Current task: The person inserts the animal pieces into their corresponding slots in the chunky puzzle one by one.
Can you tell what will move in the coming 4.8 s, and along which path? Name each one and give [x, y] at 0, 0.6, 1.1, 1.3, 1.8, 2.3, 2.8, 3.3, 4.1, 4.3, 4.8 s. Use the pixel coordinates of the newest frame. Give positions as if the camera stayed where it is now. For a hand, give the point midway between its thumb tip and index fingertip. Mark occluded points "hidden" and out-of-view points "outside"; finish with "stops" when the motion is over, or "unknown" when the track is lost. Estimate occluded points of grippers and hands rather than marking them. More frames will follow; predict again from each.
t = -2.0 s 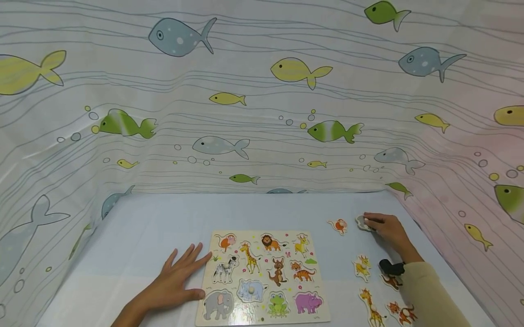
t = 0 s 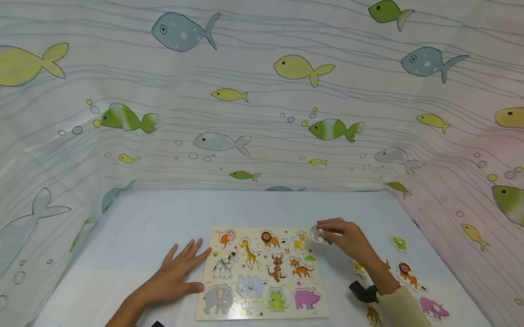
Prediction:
gray elephant puzzle piece: [319, 234] [293, 248] [272, 257] [263, 262] [244, 274] [225, 285] [219, 292] [215, 298] stops
right hand: [315, 231] [288, 246] [267, 255] [258, 259] [237, 272] [219, 283] [213, 289] [210, 295] [208, 299] stops

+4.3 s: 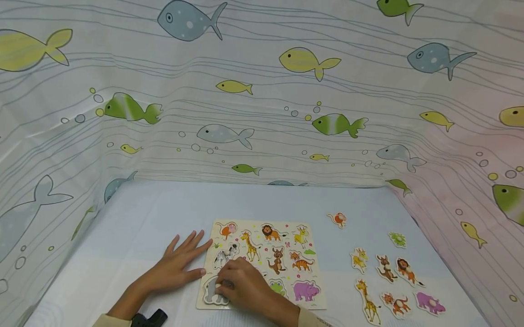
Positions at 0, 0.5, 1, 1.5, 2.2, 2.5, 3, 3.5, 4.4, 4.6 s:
right hand: [209, 290] [208, 290] [208, 290] [207, 290] [207, 289] [206, 289] [205, 284] [236, 270] [358, 244] [389, 252]

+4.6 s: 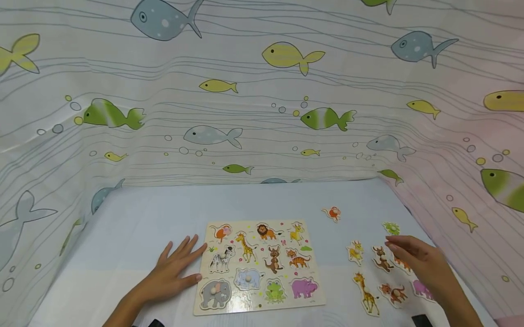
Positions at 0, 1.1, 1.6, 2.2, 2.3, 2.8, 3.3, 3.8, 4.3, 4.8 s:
purple rhino puzzle piece: [420, 289] [420, 289] [420, 289] [422, 288] [422, 288] [423, 288] [425, 284] [425, 281] [410, 275] [362, 274]
right hand: [384, 244] [431, 275] [419, 285] [418, 286] [419, 287] [419, 286] [424, 281] [423, 278] [409, 274] [384, 267]

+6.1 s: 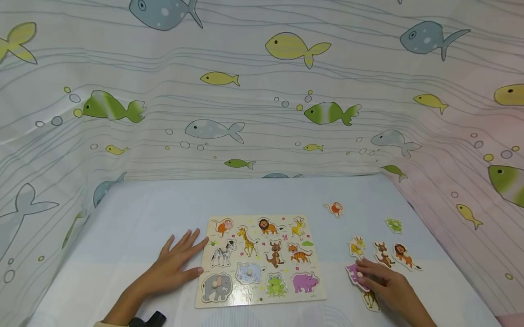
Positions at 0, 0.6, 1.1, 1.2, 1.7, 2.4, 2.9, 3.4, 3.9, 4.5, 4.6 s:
purple rhino puzzle piece: [358, 276] [357, 275] [358, 272] [357, 270] [347, 268] [321, 274] [310, 276] [306, 279] [305, 282] stops
right hand: [353, 275] [354, 276] [354, 271] [354, 271] [345, 270] [318, 274] [307, 276] [303, 278] [301, 282] stops

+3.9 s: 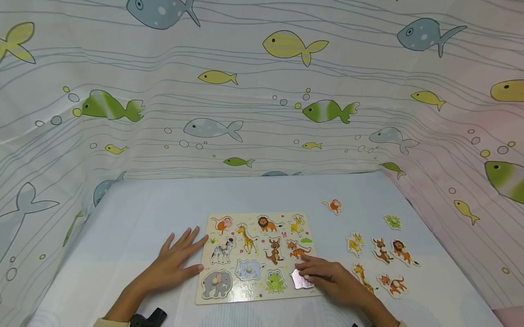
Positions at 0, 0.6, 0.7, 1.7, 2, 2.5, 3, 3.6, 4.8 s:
right hand: [300, 278] [297, 278] [297, 279] [300, 273] [316, 260] [365, 234] [361, 237] [354, 239] [349, 242]

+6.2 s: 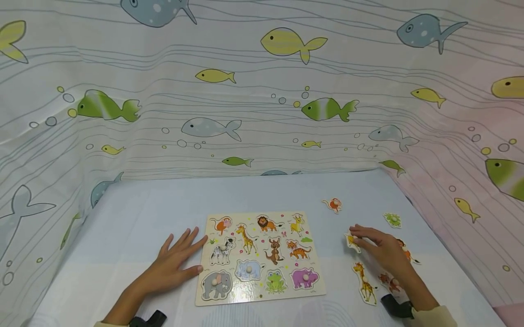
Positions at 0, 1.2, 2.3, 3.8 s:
yellow goat puzzle piece: [353, 242] [310, 226] [297, 226] [297, 226]
right hand: [348, 237] [305, 222] [291, 223] [290, 226]

